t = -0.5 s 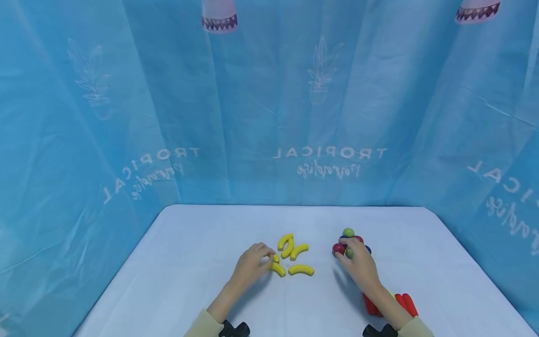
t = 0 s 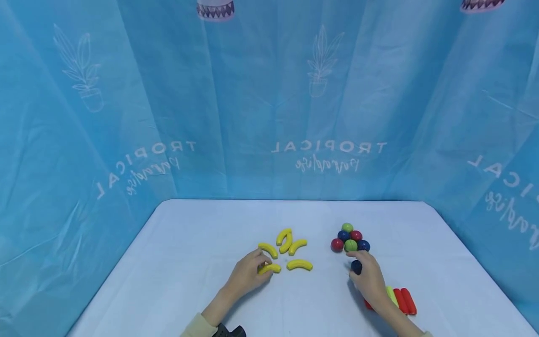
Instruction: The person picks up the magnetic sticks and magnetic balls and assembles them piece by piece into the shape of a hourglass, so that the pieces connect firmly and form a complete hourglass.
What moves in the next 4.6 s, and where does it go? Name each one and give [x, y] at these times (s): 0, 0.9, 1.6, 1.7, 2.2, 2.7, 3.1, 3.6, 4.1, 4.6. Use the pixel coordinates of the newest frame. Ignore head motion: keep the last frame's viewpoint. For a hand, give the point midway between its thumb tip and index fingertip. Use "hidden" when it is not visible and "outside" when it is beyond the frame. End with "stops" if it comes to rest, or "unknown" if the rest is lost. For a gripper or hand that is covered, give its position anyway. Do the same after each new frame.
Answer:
curved yellow magnetic stick: [270, 269] [276, 285] [278, 303] [278, 303] [273, 300] [271, 297] [275, 297] [277, 299] [283, 303] [285, 303]
dark blue magnetic ball: [356, 267] [316, 260] [289, 278] [289, 279] [285, 278] [278, 273] [279, 273] [278, 273] [277, 278] [275, 286]
curved yellow magnetic stick: [300, 264] [300, 264] [300, 264] [300, 264] [300, 263] [301, 264] [304, 259] [297, 268] [294, 271] [286, 270]
left hand: [267, 267] [277, 276] [282, 279] [282, 279] [279, 278] [274, 272] [276, 270] [277, 272] [279, 273] [273, 275]
right hand: [342, 260] [306, 258] [280, 275] [279, 276] [292, 264] [298, 262] [301, 259] [294, 267] [292, 268] [295, 264]

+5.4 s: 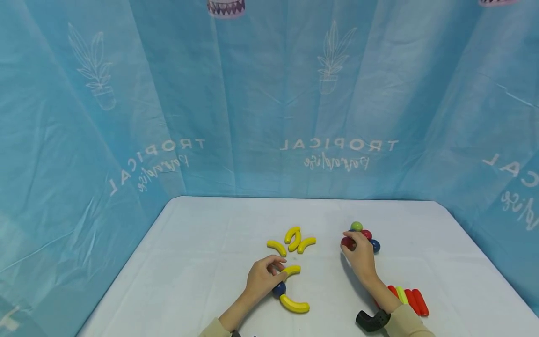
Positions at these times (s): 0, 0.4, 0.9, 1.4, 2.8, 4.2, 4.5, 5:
dark blue magnetic ball: [279, 289] [278, 287] [281, 289] [280, 302] [278, 306] [284, 308] stops
curved yellow magnetic stick: [290, 271] [289, 268] [290, 269] [280, 281] [274, 287] [273, 296] [272, 300] [272, 300]
red magnetic ball: [347, 243] [344, 247] [314, 258] [296, 269] [287, 270] [278, 269] stops
curved yellow magnetic stick: [306, 243] [306, 243] [306, 243] [306, 243] [307, 250] [297, 268] stops
right hand: [336, 239] [333, 244] [305, 256] [288, 267] [302, 250] [293, 266] [305, 256] [347, 236]

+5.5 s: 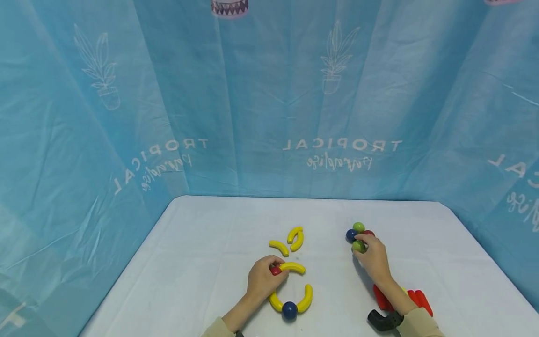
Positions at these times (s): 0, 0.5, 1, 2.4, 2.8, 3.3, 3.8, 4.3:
curved yellow magnetic stick: [307, 300] [307, 298] [309, 295] [319, 289] [320, 288] [323, 286] [325, 286] [328, 284]
dark blue magnetic ball: [290, 310] [291, 309] [293, 307] [308, 304] [310, 302] [315, 300] stops
curved yellow magnetic stick: [275, 299] [275, 298] [276, 298] [288, 299] [290, 298] [294, 297] stops
red magnetic ball: [275, 270] [275, 269] [274, 269] [281, 272] [281, 272] [284, 273] stops
green magnetic ball: [359, 246] [328, 259] [309, 271] [315, 267] stops
right hand: [348, 243] [320, 255] [304, 265] [310, 268] [310, 267] [311, 265] [346, 261] [404, 278]

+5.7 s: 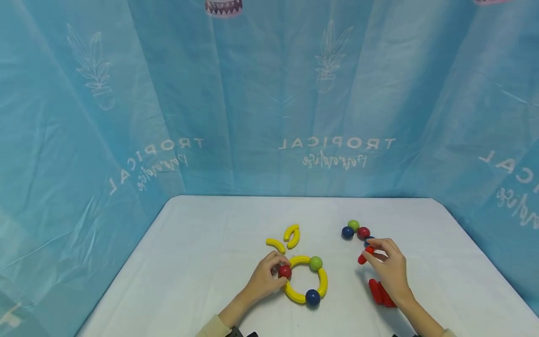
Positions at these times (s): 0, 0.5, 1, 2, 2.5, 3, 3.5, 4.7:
dark blue magnetic ball: [312, 298] [312, 298] [312, 298] [333, 286] stops
curved yellow magnetic stick: [293, 294] [293, 294] [293, 294] [318, 301] stops
red magnetic ball: [285, 272] [285, 272] [285, 272] [298, 292] stops
curved yellow magnetic stick: [299, 260] [299, 260] [299, 260] [295, 271] stops
straight red magnetic stick: [366, 255] [319, 253] [321, 251] [310, 249] stops
straight red magnetic stick: [410, 298] [410, 298] [410, 298] [410, 298] [410, 298] [410, 298] [408, 295] [338, 268]
left hand: [283, 270] [283, 270] [283, 270] [292, 279] stops
right hand: [358, 245] [309, 246] [309, 250] [304, 248] [366, 257] [402, 287] [403, 289] [331, 265]

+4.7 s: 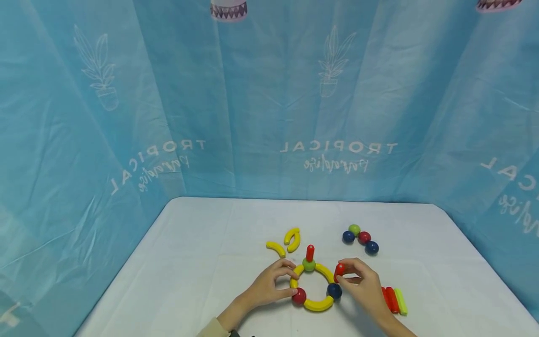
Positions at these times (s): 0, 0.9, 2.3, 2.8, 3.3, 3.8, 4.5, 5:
curved yellow magnetic stick: [325, 271] [317, 268] [303, 264] stops
dark blue magnetic ball: [334, 291] [328, 282] [317, 265] stops
curved yellow magnetic stick: [318, 305] [320, 301] [329, 283] stops
red magnetic ball: [299, 296] [299, 298] [322, 300] stops
curved yellow magnetic stick: [296, 275] [290, 279] [300, 299] stops
green magnetic ball: [308, 265] [300, 265] [289, 279] stops
straight red magnetic stick: [310, 253] [300, 253] [291, 269] stops
straight red magnetic stick: [339, 272] [332, 272] [320, 254] stops
straight lime-green magnetic stick: [401, 301] [401, 301] [401, 301] [401, 301] [402, 300] [403, 289] [344, 275] [323, 289]
left hand: [293, 283] [285, 260] [288, 275] stops
right hand: [332, 269] [322, 276] [310, 258] [356, 265] [392, 291] [391, 281] [335, 269] [313, 283]

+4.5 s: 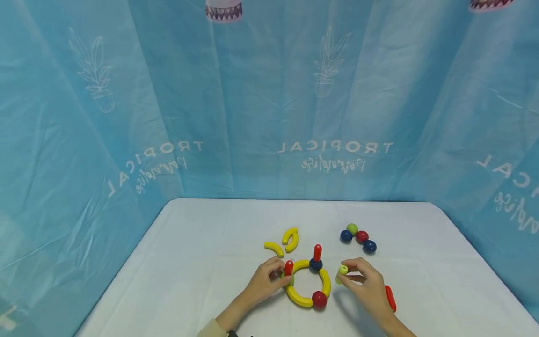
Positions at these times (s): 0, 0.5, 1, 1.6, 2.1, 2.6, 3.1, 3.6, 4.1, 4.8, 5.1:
dark blue magnetic ball: [316, 264] [316, 264] [311, 261] [305, 261] [305, 261] [307, 261] [308, 260] [308, 260] [308, 259] [304, 260] [302, 260]
curved yellow magnetic stick: [326, 282] [326, 282] [322, 271] [319, 268] [321, 270] [322, 270] [322, 269] [319, 267] [316, 264] [321, 265] [321, 266]
red magnetic ball: [319, 300] [319, 300] [322, 293] [326, 290] [327, 290] [326, 291] [325, 292] [325, 291] [325, 291] [326, 293] hidden
curved yellow magnetic stick: [298, 299] [298, 299] [303, 299] [310, 302] stops
green magnetic ball: [288, 280] [288, 280] [288, 283] [291, 292] [291, 292] [290, 289] [290, 287] [289, 287] [289, 285] [291, 286] [291, 291]
straight red magnetic stick: [289, 268] [289, 268] [288, 271] [290, 280] [290, 280] [290, 277] [289, 275] [289, 274] [290, 273] [299, 276] [299, 278]
straight red magnetic stick: [318, 253] [318, 253] [312, 249] [305, 250] [305, 250] [307, 250] [308, 249] [308, 248] [308, 247] [309, 248] [303, 249]
straight lime-green magnetic stick: [341, 274] [321, 288] [325, 283] [330, 280] [330, 280] [329, 281] [329, 281] [326, 281] [325, 278] [319, 276] [319, 276]
dark blue magnetic ball: [370, 246] [370, 246] [370, 246] [370, 246] [370, 246] [370, 249] [338, 256] [328, 267] [323, 265] [310, 263] [309, 264]
left hand: [286, 273] [286, 273] [286, 277] [287, 286] [287, 286] [287, 284] [287, 282] [287, 281] [286, 275] [294, 277] [294, 281]
right hand: [332, 269] [311, 283] [312, 287] [320, 281] [356, 241] [360, 246] [331, 255] [320, 266] [314, 275] [309, 273] [311, 273]

